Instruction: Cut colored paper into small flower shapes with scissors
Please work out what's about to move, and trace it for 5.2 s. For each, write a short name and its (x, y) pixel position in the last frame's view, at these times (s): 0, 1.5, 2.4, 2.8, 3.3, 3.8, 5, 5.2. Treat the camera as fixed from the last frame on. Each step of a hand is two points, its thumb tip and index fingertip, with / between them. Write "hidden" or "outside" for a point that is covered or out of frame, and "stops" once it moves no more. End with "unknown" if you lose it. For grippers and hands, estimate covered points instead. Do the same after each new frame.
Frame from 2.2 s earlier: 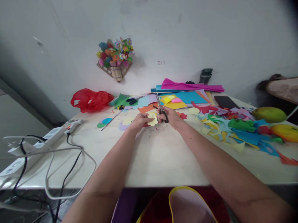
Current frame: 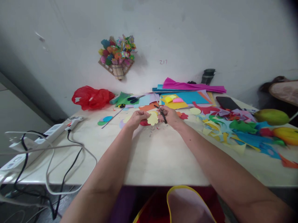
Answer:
black-handled scissors: (162, 112) hidden (172, 110) (173, 109) (168, 114) (165, 120) stops
pale yellow paper flower: (153, 118) (127, 119) stops
pale yellow paper circle: hidden (152, 115) hidden hidden (161, 106) (159, 112) (160, 115) (161, 115)
left hand: (152, 115)/(148, 117) (129, 110)/(129, 110) (163, 119)/(160, 114) (163, 120)/(161, 117) (160, 108)/(159, 110) (161, 113)/(160, 112) (162, 115)/(162, 114) (163, 116)/(162, 115)

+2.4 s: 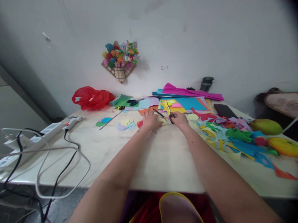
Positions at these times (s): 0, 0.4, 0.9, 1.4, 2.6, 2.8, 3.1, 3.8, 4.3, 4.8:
black-handled scissors: (170, 115) (172, 114) (167, 119) (163, 125) stops
pale yellow paper circle: hidden hidden (160, 110) (158, 116) (159, 119) stops
left hand: (162, 123)/(159, 118) (162, 124)/(160, 121) (159, 113)/(158, 114) (160, 117)/(158, 116) stops
right hand: (168, 118)/(170, 114) (170, 116)/(171, 114) (166, 119)/(167, 118) (165, 123)/(161, 121) (178, 110)/(176, 109) (185, 114)/(181, 111) (179, 120)/(176, 116) (176, 120)/(175, 118) (176, 121)/(175, 116) (174, 120)/(173, 116)

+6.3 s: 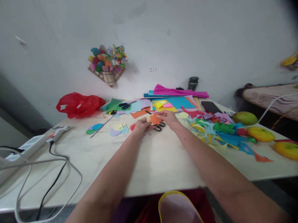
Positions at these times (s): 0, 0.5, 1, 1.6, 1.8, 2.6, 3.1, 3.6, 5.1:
right hand: (155, 115)/(157, 113) (154, 117)/(156, 116) (153, 116)/(155, 116) (155, 117)/(157, 120) (154, 118)/(156, 120) (155, 118)/(157, 120) (156, 113)/(157, 119) (153, 120)/(157, 122) (153, 120)/(158, 123)

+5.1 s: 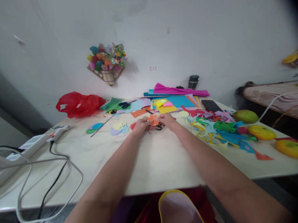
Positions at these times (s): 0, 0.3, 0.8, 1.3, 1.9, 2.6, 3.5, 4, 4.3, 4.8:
black-handled scissors: (158, 126) (158, 126) (158, 126) (158, 126) (158, 126) (158, 126) (157, 124) (157, 121) (158, 118) (157, 118)
pale yellow paper circle: (153, 120) (153, 120) (153, 120) (153, 118) (155, 121) (153, 119) (144, 116) stops
orange paper flower: (154, 120) (154, 120) (154, 120) (153, 118) (155, 121) (153, 119) (144, 116) stops
right hand: (153, 119)/(158, 121) (154, 119)/(158, 121) (154, 118)/(158, 121) (153, 117)/(157, 120) (155, 119)/(157, 120) (154, 116)/(156, 117) (159, 125)/(156, 121) (161, 124)/(158, 120) (158, 123)/(157, 119) (153, 118)/(154, 120)

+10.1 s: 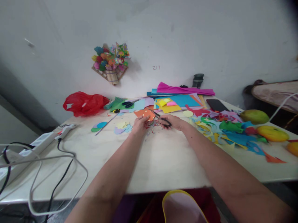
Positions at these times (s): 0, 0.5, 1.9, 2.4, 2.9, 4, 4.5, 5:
black-handled scissors: (161, 120) (160, 118) (155, 119) (155, 119) (155, 119) (163, 117) (163, 119) (162, 120)
right hand: (157, 121)/(161, 124) (156, 119)/(158, 122) (150, 117)/(153, 121) (148, 116)/(154, 121) (148, 117)/(153, 122) (159, 116)/(161, 119) (159, 122)/(164, 124) (160, 123)/(161, 124)

